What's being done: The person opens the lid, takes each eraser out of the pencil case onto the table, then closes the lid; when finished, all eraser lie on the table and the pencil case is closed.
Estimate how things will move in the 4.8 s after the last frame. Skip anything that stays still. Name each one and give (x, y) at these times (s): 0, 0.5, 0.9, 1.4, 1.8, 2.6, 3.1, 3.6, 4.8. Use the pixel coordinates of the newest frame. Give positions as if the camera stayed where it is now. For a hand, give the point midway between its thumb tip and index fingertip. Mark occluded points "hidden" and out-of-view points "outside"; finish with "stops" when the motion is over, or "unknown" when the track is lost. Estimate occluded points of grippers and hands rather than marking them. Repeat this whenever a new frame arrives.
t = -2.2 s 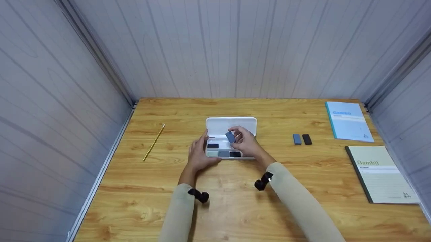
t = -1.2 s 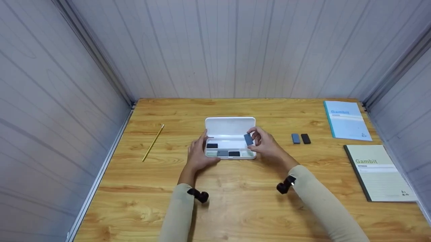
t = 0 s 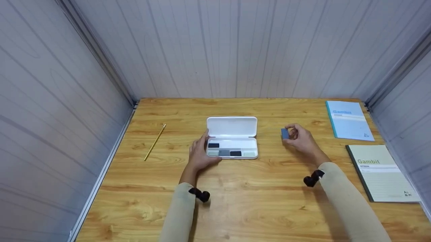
right hand: (283, 133) (286, 135) (285, 135) (284, 136) (284, 135) (268, 136) (249, 137) (230, 138) (212, 143)

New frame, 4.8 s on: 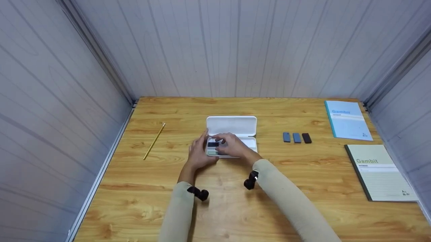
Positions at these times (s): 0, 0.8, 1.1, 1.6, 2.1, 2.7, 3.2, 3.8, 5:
black eraser: (213, 145) (213, 144) (214, 144) (214, 144) (216, 141) (221, 138) (227, 138) (245, 137) (277, 133)
right hand: (211, 142) (209, 142) (208, 143) (211, 144) (215, 141) (219, 139) (226, 138) (243, 136) (275, 132)

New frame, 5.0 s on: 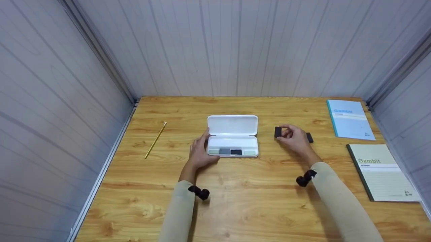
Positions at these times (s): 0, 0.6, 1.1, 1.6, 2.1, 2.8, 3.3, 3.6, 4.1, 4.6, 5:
right hand: (276, 131) (276, 133) (276, 133) (275, 133) (266, 138) (250, 145) (248, 151) (247, 153) (244, 154) (246, 155) (249, 152)

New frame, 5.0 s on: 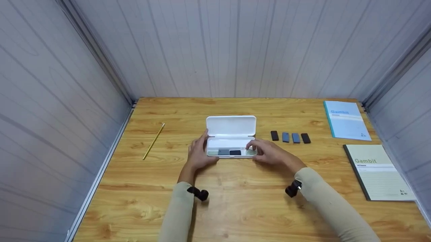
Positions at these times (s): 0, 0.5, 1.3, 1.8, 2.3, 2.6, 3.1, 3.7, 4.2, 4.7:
pale green eraser: (251, 153) (252, 152) (259, 147) (274, 147) (294, 148) (305, 148) (311, 149) stops
right hand: (247, 152) (251, 150) (257, 145) (272, 144) (292, 146) (304, 145) (310, 145) (309, 145) (306, 143) (289, 146)

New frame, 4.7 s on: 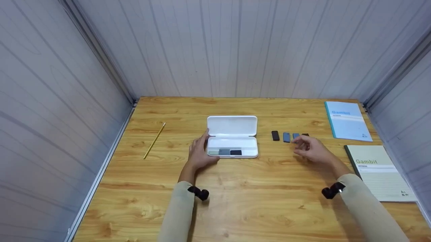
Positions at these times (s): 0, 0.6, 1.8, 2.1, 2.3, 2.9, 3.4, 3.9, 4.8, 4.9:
black eraser: (236, 152) (236, 152) (236, 152) (236, 152) (236, 152) (236, 152) (237, 152) (237, 150) (247, 147) (249, 146)
right hand: (290, 146) (265, 150) (235, 150) (235, 151) (233, 152) (229, 154) (232, 153) (235, 151) (245, 146) (247, 146)

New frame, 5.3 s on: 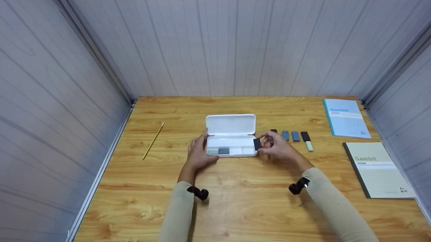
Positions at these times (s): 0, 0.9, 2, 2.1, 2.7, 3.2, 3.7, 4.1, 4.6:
black eraser: (257, 144) (288, 142) (298, 147) stops
right hand: (256, 143) (287, 142) (298, 145) (298, 145) (292, 144) (276, 143) (256, 145) (242, 146) (230, 148)

